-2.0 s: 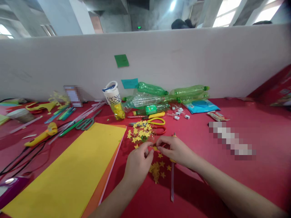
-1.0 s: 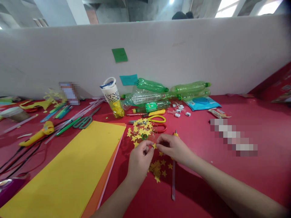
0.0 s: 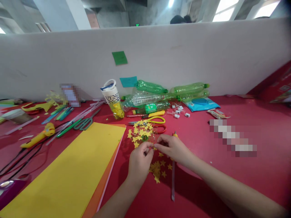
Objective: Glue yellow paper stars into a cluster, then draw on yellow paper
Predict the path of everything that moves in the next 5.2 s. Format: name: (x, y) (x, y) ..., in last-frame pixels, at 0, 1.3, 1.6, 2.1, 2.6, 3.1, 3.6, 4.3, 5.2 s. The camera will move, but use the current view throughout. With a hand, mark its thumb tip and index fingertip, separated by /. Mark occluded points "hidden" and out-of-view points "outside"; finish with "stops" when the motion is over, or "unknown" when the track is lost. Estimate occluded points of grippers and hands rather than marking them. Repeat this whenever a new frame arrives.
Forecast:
plastic bottle-top ornament with yellow stars: (142, 131) (142, 134) (140, 136) (139, 137) (138, 137) (139, 135) stops
yellow paper star: (155, 147) (150, 147) (150, 147) (150, 147) (136, 151) (139, 149) (146, 149) stops
left hand: (151, 149)/(154, 149) (141, 149)/(143, 139) (136, 151)/(135, 150) (130, 150)/(128, 158) (131, 151)/(125, 138) (126, 145)/(125, 137) (130, 151)/(129, 150) (136, 160)/(137, 159) (145, 167)/(143, 177)
right hand: (155, 145)/(158, 148) (173, 153)/(169, 155) (162, 159)/(165, 161) (160, 156)/(164, 159) (146, 154)/(145, 149) (155, 148)/(151, 147) (157, 153)/(156, 150) (151, 165)/(151, 167) (190, 160)/(184, 155)

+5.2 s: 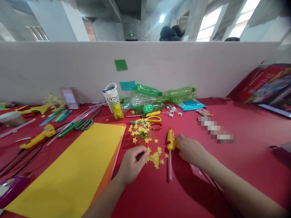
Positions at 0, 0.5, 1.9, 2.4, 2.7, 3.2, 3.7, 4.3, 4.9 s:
yellow hot glue gun: (171, 140) (174, 143) (170, 152) (170, 151) (170, 151) (177, 139) (166, 142) (158, 134) (158, 134)
yellow paper star: (149, 150) (145, 146) (145, 146) (145, 146) (145, 146) (144, 145) (147, 148) stops
left hand: (147, 153)/(146, 161) (144, 148)/(144, 155) (144, 147)/(145, 155) (144, 147)/(145, 154) (144, 148)/(145, 154) (143, 148)/(144, 155) (145, 149)/(146, 156) (146, 152)/(144, 159) (145, 150)/(144, 157)
right hand: (183, 149)/(178, 146) (169, 149)/(166, 146) (169, 159)/(164, 162) (169, 159)/(161, 159) (169, 159)/(160, 156) (175, 146)/(173, 144) (173, 146)/(170, 142) (153, 153)/(151, 154) (151, 151)/(150, 153)

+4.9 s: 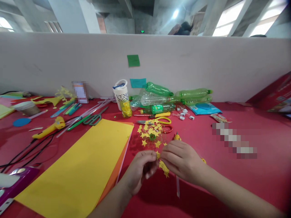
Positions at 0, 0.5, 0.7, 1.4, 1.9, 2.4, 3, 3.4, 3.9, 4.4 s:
yellow hot glue gun: (177, 140) (177, 140) (177, 140) (177, 140) (177, 140) (177, 140) (177, 140) (177, 140) (180, 149) hidden
yellow paper star: (158, 155) (157, 143) (156, 142) (155, 141) (155, 142) (154, 142) (152, 139) hidden hidden hidden
left hand: (156, 156)/(155, 165) (154, 148)/(153, 139) (155, 148)/(155, 141) (155, 147)/(155, 142) (155, 148)/(155, 142) (155, 147)/(155, 142) (153, 147)/(152, 141) (149, 147)/(150, 140) (154, 152)/(148, 162) (164, 166)/(163, 168)
right hand: (164, 159)/(161, 160) (162, 143)/(160, 143) (161, 143)/(158, 144) (159, 143)/(160, 143) (159, 143)/(160, 144) (158, 141)/(159, 142) (162, 140)/(158, 139) (168, 133)/(165, 132) (189, 159)/(182, 154) unknown

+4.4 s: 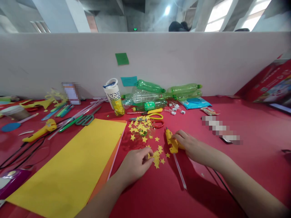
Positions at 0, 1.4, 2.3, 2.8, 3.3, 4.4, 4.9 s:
yellow hot glue gun: hidden (175, 141) (175, 141) (172, 142) hidden (171, 151) (170, 152)
yellow paper star: (150, 156) (154, 158) (156, 157) (150, 149) (141, 142) stops
left hand: (153, 158)/(152, 160) (154, 156)/(154, 160) (157, 155)/(156, 159) (150, 150)/(149, 156) (140, 144)/(141, 148) stops

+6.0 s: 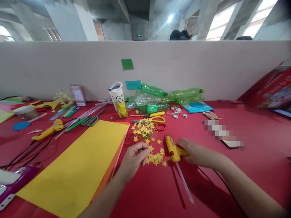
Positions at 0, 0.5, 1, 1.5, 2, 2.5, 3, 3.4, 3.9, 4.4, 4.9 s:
yellow paper star: (151, 148) (156, 154) (156, 154) (153, 138) (153, 138) (152, 137) (150, 136) (148, 139) stops
left hand: (150, 149)/(149, 155) (155, 155)/(153, 161) (154, 153)/(153, 158) (152, 147)/(152, 137) (152, 147)/(152, 139) (152, 146)/(152, 138) (151, 144)/(151, 137) (148, 145)/(149, 137) (138, 139)/(136, 138) (154, 164)/(150, 173) (150, 155)/(149, 162)
right hand: (189, 156)/(180, 152) (162, 160)/(157, 160) (163, 156)/(159, 157) (158, 140)/(158, 140) (156, 139)/(156, 139) (155, 138)/(156, 138) (156, 140)/(154, 139) (159, 137)/(155, 134) (166, 139)/(163, 140) (161, 160)/(162, 161) (159, 157)/(159, 160)

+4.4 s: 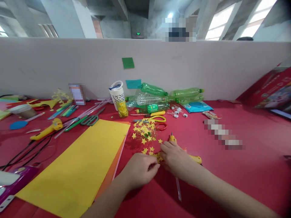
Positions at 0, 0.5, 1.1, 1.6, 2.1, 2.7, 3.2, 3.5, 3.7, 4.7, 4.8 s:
yellow hot glue gun: (175, 145) (175, 145) (175, 145) (175, 145) (176, 149) (179, 141) (176, 153) (175, 153) (175, 152) (174, 155) (174, 156)
yellow paper star: (159, 157) (155, 157) (157, 156) (159, 154) (154, 148) (146, 141) stops
left hand: (157, 163)/(152, 172) (152, 155)/(151, 161) (158, 152)/(159, 160) (158, 154)/(158, 159) (154, 150)/(153, 156) (146, 143)/(146, 149) (146, 143)/(146, 148) (147, 143)/(146, 148) stops
right hand: (163, 159)/(164, 160) (161, 156)/(161, 159) (162, 153)/(158, 153) (163, 152)/(159, 150) (180, 150)/(179, 148) (181, 148)/(178, 143) (172, 161)/(172, 161) (172, 161)/(172, 162) (172, 161)/(172, 161) (170, 162)/(178, 167) (172, 162)/(175, 164)

